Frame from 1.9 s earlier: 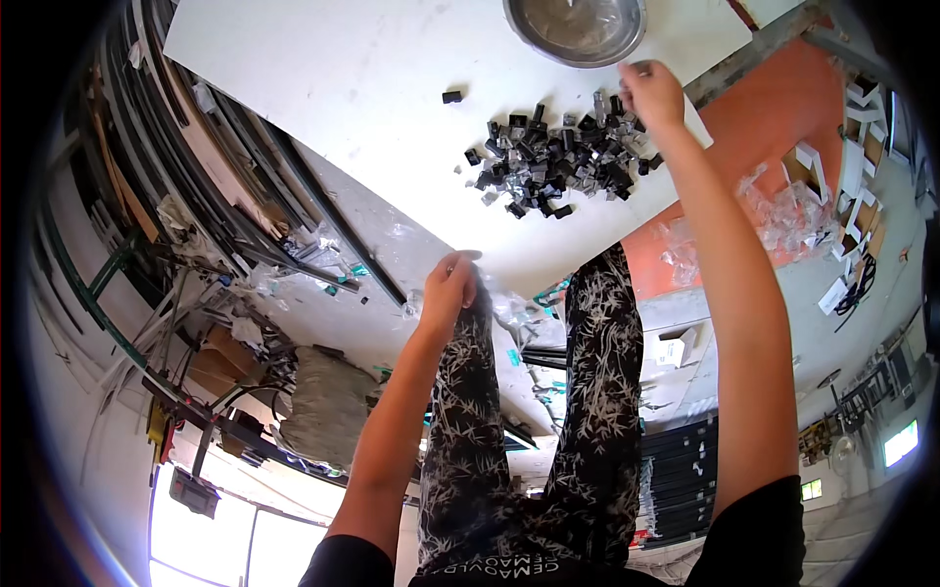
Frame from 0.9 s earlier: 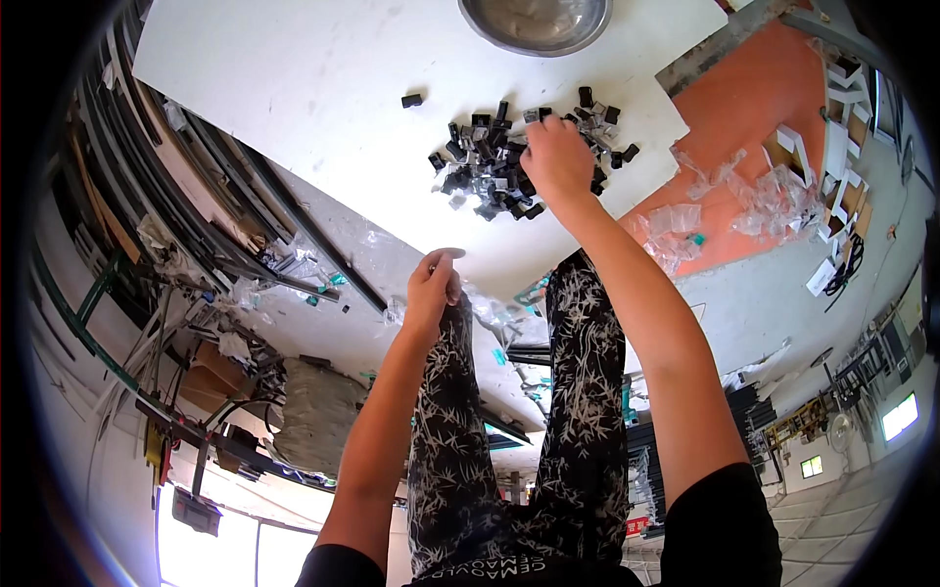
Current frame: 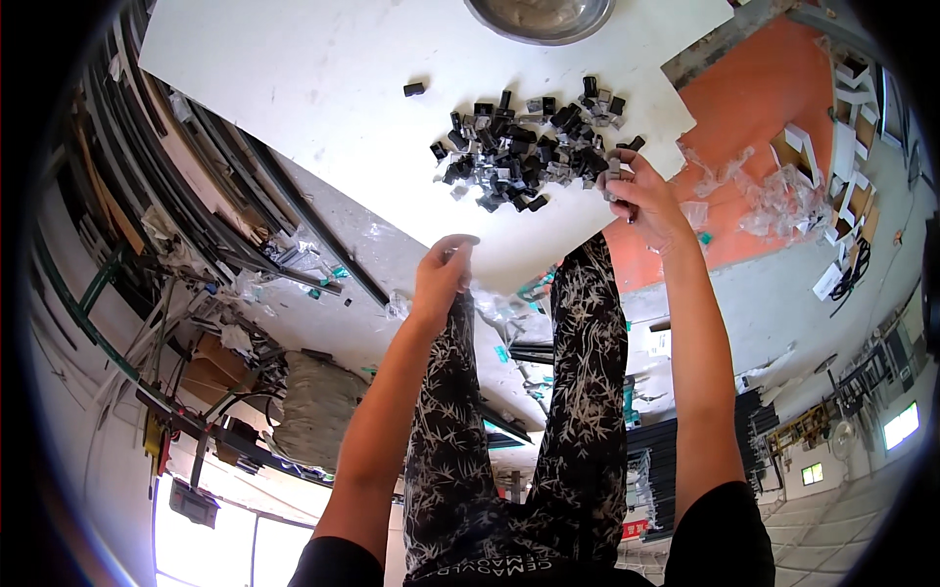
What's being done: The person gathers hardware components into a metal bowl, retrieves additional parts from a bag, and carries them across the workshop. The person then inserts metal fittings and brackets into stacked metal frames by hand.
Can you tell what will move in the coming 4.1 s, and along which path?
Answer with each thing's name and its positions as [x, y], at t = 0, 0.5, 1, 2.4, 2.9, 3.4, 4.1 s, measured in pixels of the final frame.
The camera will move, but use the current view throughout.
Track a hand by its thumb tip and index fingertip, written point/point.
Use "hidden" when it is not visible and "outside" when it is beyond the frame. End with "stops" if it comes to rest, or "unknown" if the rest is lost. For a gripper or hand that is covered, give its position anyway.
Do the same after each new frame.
round metal bowl: [539, 12] [539, 12] [539, 12] [539, 12] [539, 12] [485, 70] [359, 426]
handful of small metal fittings: [615, 176] [561, 231] [504, 288] hidden hidden hidden [375, 391]
left hand: [467, 248]/[476, 243] [465, 252]/[475, 249] [476, 251]/[490, 238] [443, 252]/[454, 249] [450, 339]/[464, 344] [432, 347]/[460, 342] [362, 393]/[372, 368]
right hand: [615, 177]/[610, 167] [539, 116]/[546, 110] [509, 279]/[491, 271] [537, 212]/[556, 179] [574, 95]/[585, 118] [549, 120]/[553, 131] [427, 411]/[440, 408]

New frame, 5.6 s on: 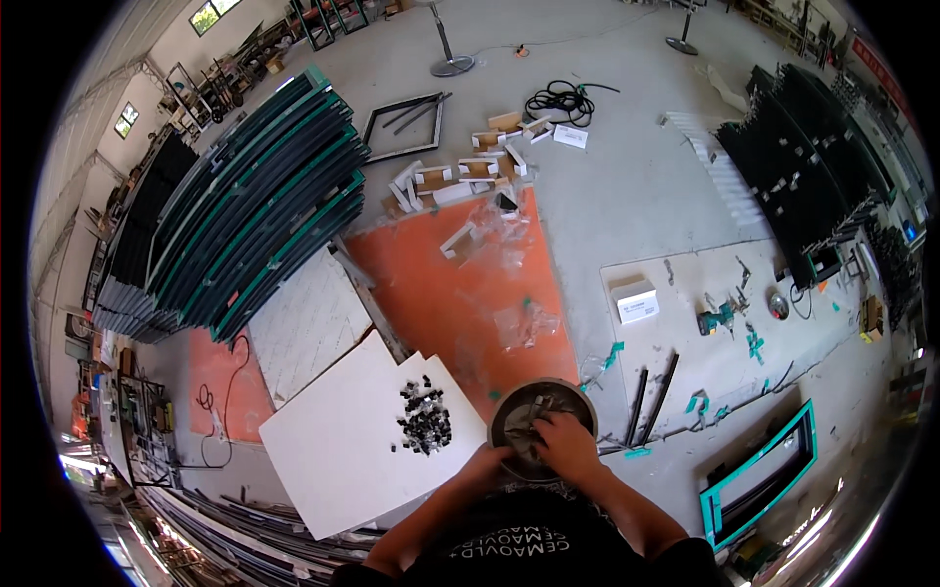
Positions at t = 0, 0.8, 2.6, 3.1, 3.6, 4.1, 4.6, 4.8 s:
round metal bowl: [542, 427] [578, 205] outside outside outside outside outside outside
handful of small metal fittings: [532, 421] [568, 244] [592, 23] outside outside outside outside outside
left hand: [516, 449]/[523, 448] [553, 263]/[553, 263] [591, 24]/[592, 31] outside outside outside outside outside/[422, 0]
right hand: [540, 442]/[539, 426] [653, 324]/[653, 326] [643, 48]/[642, 51] [651, 73]/[652, 77] outside/[570, 0] [551, 18]/[553, 19] [451, 0]/[452, 1] [425, 8]/[424, 10]

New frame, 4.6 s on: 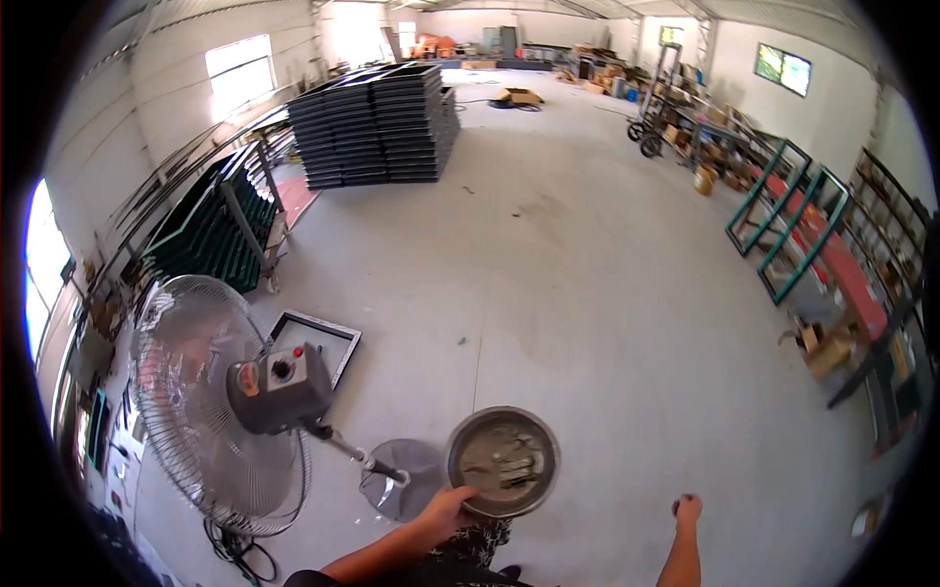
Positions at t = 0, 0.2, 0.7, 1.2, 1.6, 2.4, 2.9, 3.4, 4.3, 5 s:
round metal bowl: [502, 461] [503, 382] [549, 257] [511, 193] [517, 139] [503, 111] [519, 99] [494, 90] [482, 78] [465, 72]
handful of small metal fittings: [515, 467] [511, 384] [555, 260] [516, 195] [522, 140] [506, 112] [521, 99] [496, 91] [484, 79] [467, 72]
left hand: [482, 488]/[490, 489] [491, 412]/[496, 414] [544, 270]/[547, 277] [516, 201]/[516, 208] [518, 144]/[519, 149] [506, 112]/[505, 116] [516, 99]/[518, 103] [496, 91]/[497, 94] [483, 78]/[483, 81] [465, 73]/[465, 74]
right hand: [683, 507]/[679, 507] [656, 431]/[656, 429] [621, 439]/[622, 440] [601, 211]/[601, 216] [607, 274]/[609, 279] [556, 146]/[556, 147] [569, 174]/[572, 177] [529, 108]/[528, 110] [519, 113]/[520, 114] [506, 112]/[507, 113]

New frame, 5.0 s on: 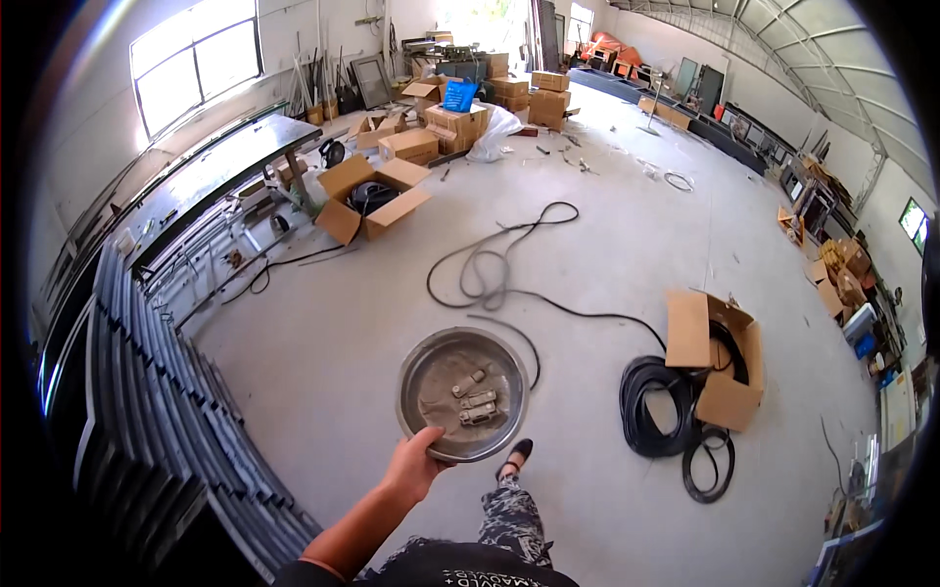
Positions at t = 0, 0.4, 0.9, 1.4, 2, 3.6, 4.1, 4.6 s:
round metal bowl: [463, 395] [494, 265] [477, 168] [517, 136] [496, 110] [492, 83] [483, 104] [480, 121]
handful of small metal fittings: [474, 401] [506, 271] [484, 169] [522, 138] [499, 111] [493, 83] [484, 105] [482, 122]
left hand: [441, 429]/[448, 425] [480, 286]/[487, 292] [476, 179]/[479, 182] [515, 140]/[517, 144] [499, 112]/[500, 115] [494, 83]/[495, 84] [485, 101]/[484, 105] [480, 117]/[481, 122]
right hand: [561, 580]/[564, 580] [597, 384]/[600, 384] [572, 318]/[574, 323] [592, 280]/[594, 283] [560, 179]/[561, 182] [554, 136]/[555, 138] [511, 112]/[510, 114] [501, 125]/[499, 127]

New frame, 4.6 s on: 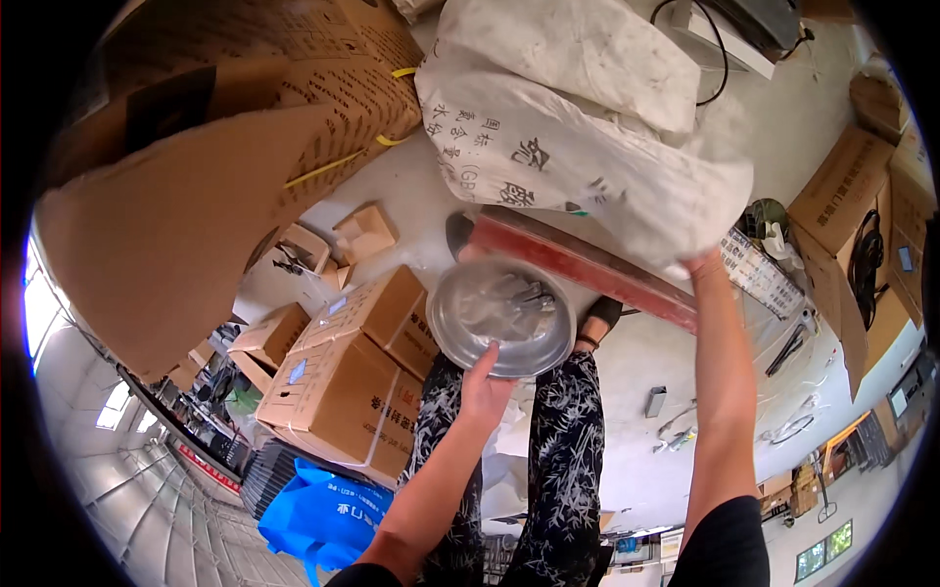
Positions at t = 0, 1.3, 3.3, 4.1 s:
round metal bowl: [501, 317] [489, 301] [491, 330] [595, 427]
handful of small metal fittings: [524, 304] [492, 276] [496, 306] [618, 406]
white woven sack: [573, 129] [567, 134] [644, 200] [644, 200]
clear plastic packets of parts: hidden hidden [710, 453] [672, 518]
left hand: [494, 349]/[500, 336] [488, 337]/[496, 324] [483, 368]/[486, 355] [554, 455]/[554, 435]
right hand: [685, 203]/[672, 191] [648, 209]/[637, 195] [728, 449]/[720, 422] [672, 541]/[695, 480]

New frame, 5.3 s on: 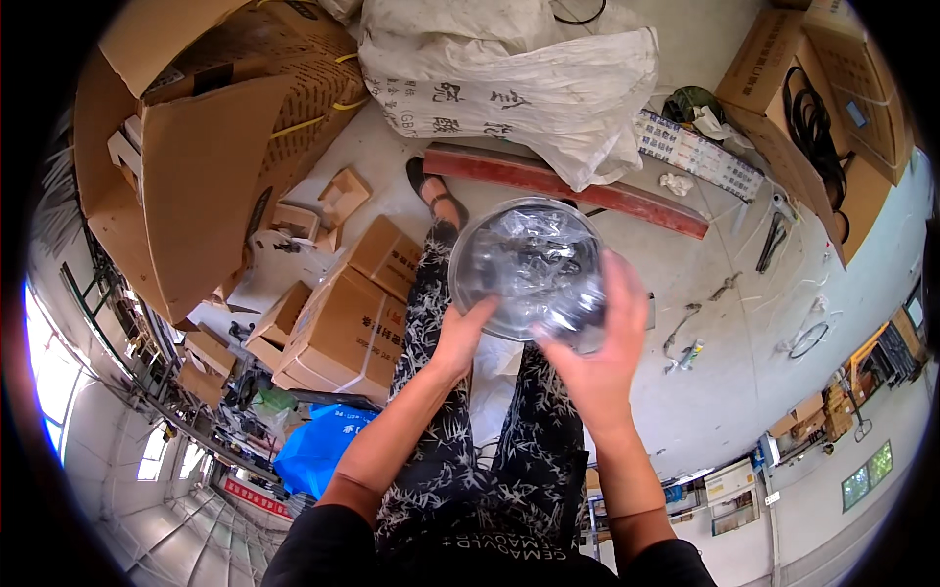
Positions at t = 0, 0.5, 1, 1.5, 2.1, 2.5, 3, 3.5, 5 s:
round metal bowl: [529, 269] [464, 230] [463, 223] [447, 223] [451, 213] [456, 203] [461, 199] [406, 259] [614, 535]
white woven sack: [507, 85] [507, 85] [482, 94] [456, 64] [448, 64] [455, 52] [465, 73] [452, 74] hidden
clear plastic packets of parts: [540, 271] [457, 226] [485, 234] [442, 219] [447, 209] [451, 198] [458, 196] [403, 254] [613, 536]
small packet of metal parts: hidden hidden hidden hidden hidden hidden hidden [671, 339] [519, 427]
left hand: [493, 299]/[499, 289] [457, 265]/[457, 248] [454, 252]/[452, 241] [444, 250]/[445, 239] [445, 241]/[446, 231] [448, 233]/[450, 221] [455, 231]/[457, 222] [411, 295]/[417, 281] [621, 535]/[621, 529]
right hand: [550, 324]/[617, 260] [645, 188]/[640, 184] [546, 95]/[539, 90] [471, 60]/[482, 48] [456, 95]/[463, 76] [495, 83]/[504, 65] [562, 148]/[578, 134] [680, 342]/[685, 346] [522, 430]/[516, 423]

